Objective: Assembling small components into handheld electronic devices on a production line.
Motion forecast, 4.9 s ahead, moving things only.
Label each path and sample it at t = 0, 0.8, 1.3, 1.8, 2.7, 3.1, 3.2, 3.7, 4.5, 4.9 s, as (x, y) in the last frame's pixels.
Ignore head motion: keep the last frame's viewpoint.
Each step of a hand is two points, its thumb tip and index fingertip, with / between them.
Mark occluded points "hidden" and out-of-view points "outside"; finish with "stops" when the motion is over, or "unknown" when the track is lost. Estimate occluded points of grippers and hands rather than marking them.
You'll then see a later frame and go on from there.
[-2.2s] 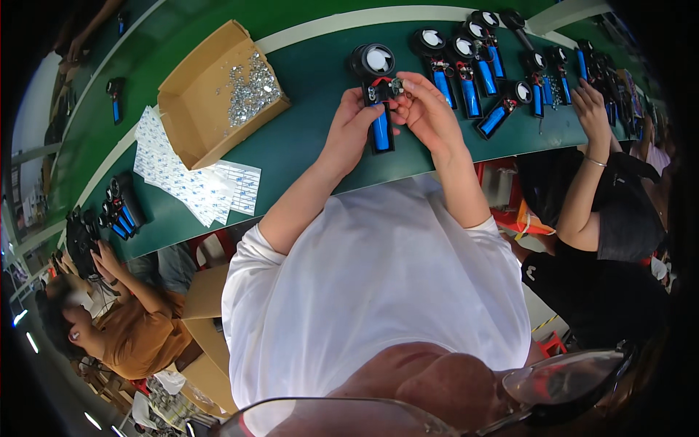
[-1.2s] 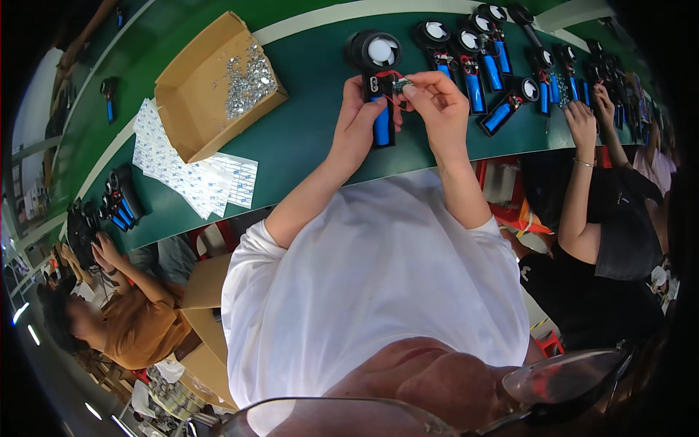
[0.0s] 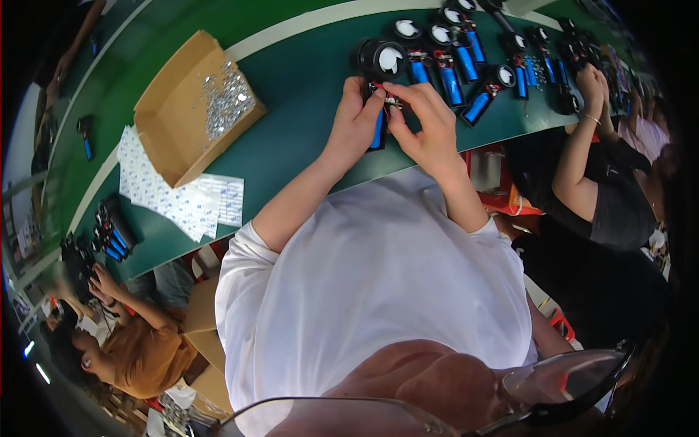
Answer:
black handheld fan with blue battery: (377, 90) (490, 70) (497, 74) (497, 77) (510, 76) (508, 82) (506, 83) (425, 92) (328, 117) (326, 119)
left hand: (380, 89)/(376, 85) (493, 71)/(482, 59) (500, 78)/(498, 67) (495, 84)/(497, 69) (510, 88)/(511, 72) (505, 97)/(511, 76) (504, 97)/(510, 75) (424, 101)/(432, 90) (333, 130)/(333, 115) (333, 128)/(337, 114)
right hand: (395, 110)/(390, 89) (502, 89)/(501, 68) (508, 96)/(508, 75) (508, 101)/(514, 82) (516, 100)/(528, 98) (514, 101)/(525, 97) (512, 99)/(524, 97) (444, 114)/(449, 91) (345, 128)/(344, 122) (345, 130)/(342, 124)

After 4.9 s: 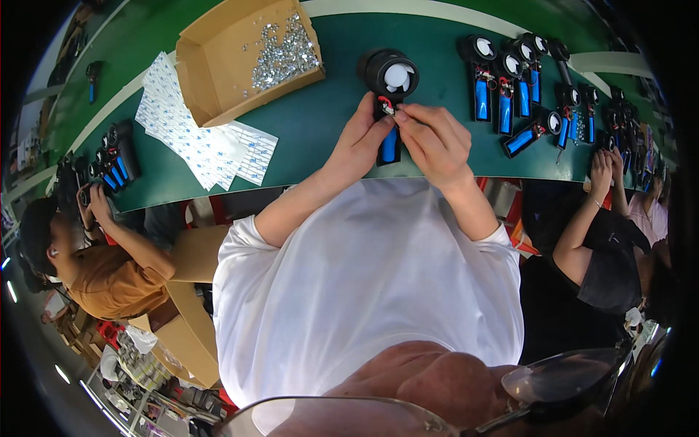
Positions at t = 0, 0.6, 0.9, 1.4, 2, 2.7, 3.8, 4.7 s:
black handheld fan with blue battery: (387, 105) (389, 111) (390, 111) (388, 111) (383, 110) (371, 106) (394, 105) (402, 92)
left hand: (390, 116)/(397, 104) (391, 130)/(397, 103) (391, 130)/(398, 104) (389, 126)/(397, 101) (383, 125)/(391, 103) (361, 99)/(377, 79) (384, 101)/(399, 80) (392, 87)/(408, 71)
right hand: (403, 122)/(404, 115) (400, 136)/(399, 132) (401, 135)/(399, 130) (402, 131)/(398, 127) (393, 129)/(393, 122) (390, 119)/(378, 105) (400, 125)/(402, 103) (416, 113)/(423, 107)

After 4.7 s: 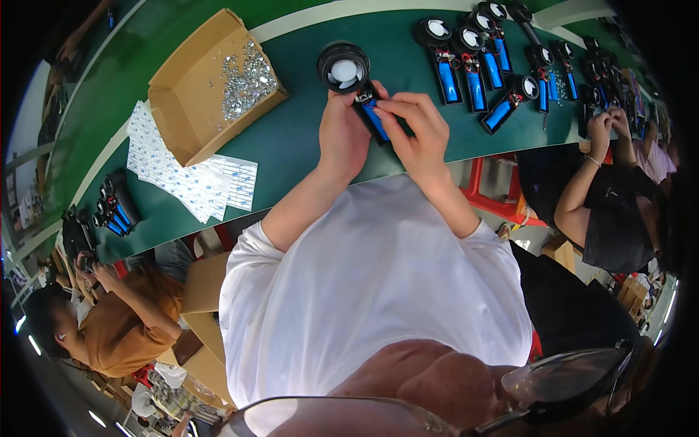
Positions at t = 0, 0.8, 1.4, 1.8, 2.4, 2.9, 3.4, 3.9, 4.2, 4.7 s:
black handheld fan with blue battery: (362, 94) (350, 95) (355, 100) (359, 106) (360, 106) (356, 103) (343, 97) (336, 90) (329, 77) (317, 72)
left hand: (351, 92)/(363, 72) (352, 103)/(361, 84) (355, 108)/(358, 87) (359, 118)/(362, 87) (358, 115)/(359, 87) (355, 114)/(351, 80) (330, 93)/(345, 81) (323, 85)/(332, 73) (310, 78)/(320, 61) (319, 78)/(317, 58)
right hand: (380, 111)/(385, 103) (377, 126)/(376, 108) (371, 126)/(368, 110) (376, 127)/(363, 105) (371, 125)/(359, 103) (365, 135)/(353, 102) (363, 136)/(379, 119) (350, 139)/(363, 115) (348, 126)/(357, 96) (338, 118)/(346, 81)

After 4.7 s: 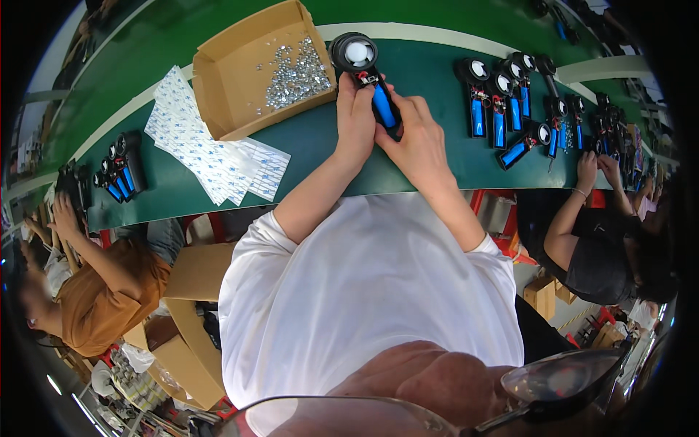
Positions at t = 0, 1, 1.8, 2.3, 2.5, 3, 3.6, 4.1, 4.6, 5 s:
black handheld fan with blue battery: (369, 83) (285, 120) (344, 136) (356, 137) (360, 139) (363, 139) (378, 140) stops
left hand: (370, 89)/(371, 70) (283, 126)/(288, 102) (340, 143)/(350, 123) (354, 138)/(364, 127) (358, 142)/(365, 128) (361, 143)/(370, 129) (375, 142)/(380, 126) stops
right hand: (379, 130)/(393, 98) (322, 64)/(321, 59) (402, 134)/(399, 123) (401, 138)/(399, 130) (399, 137)/(398, 129) (400, 136)/(398, 128) (395, 147)/(397, 140) stops

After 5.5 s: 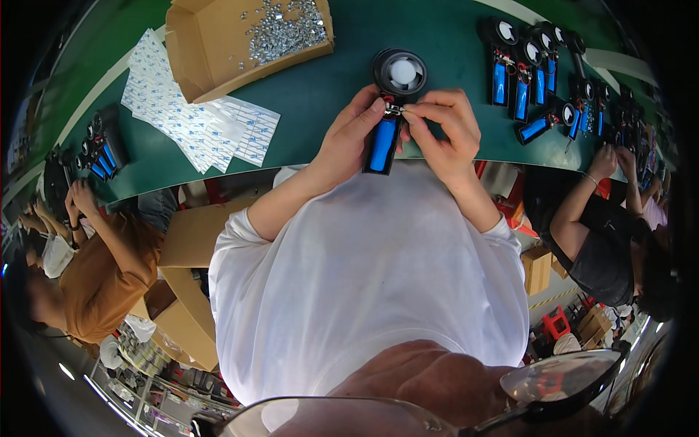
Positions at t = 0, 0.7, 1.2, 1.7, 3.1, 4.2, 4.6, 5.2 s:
black handheld fan with blue battery: (391, 108) (384, 101) (383, 104) (378, 100) (376, 107) (372, 104) (377, 103) (383, 103)
small silver button: (402, 109) (395, 110) (391, 110) (386, 108) (383, 112) hidden hidden (394, 108)
left hand: (380, 97)/(398, 91) (382, 106)/(384, 84) (380, 105)/(384, 87) (373, 106)/(371, 86) (372, 106)/(375, 91) (366, 94)/(377, 89) (373, 95)/(382, 86) (379, 102)/(384, 85)
right hand: (406, 114)/(411, 107) (403, 117)/(407, 110) (401, 117)/(404, 109) (397, 116)/(398, 108) (395, 118)/(393, 112) (428, 99)/(428, 92) (426, 104)/(426, 98) (403, 113)/(405, 108)

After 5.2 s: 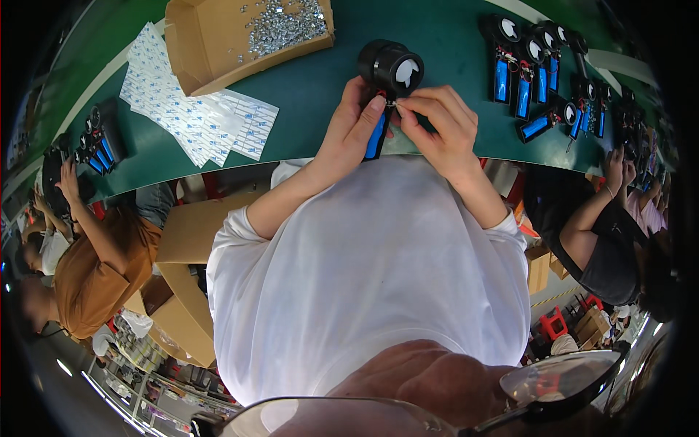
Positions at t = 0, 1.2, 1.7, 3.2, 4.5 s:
black handheld fan with blue battery: (383, 97) (383, 96) (383, 95) (386, 109) (378, 110)
small silver button: (394, 103) (392, 110) (390, 109) (407, 113) hidden
left hand: (379, 96)/(385, 80) (379, 109)/(374, 83) (378, 104)/(376, 81) (373, 97)/(394, 91) (374, 112)/(384, 89)
right hand: (404, 108)/(405, 102) (402, 120)/(401, 114) (400, 118)/(400, 111) (413, 115)/(416, 108) (402, 124)/(405, 121)

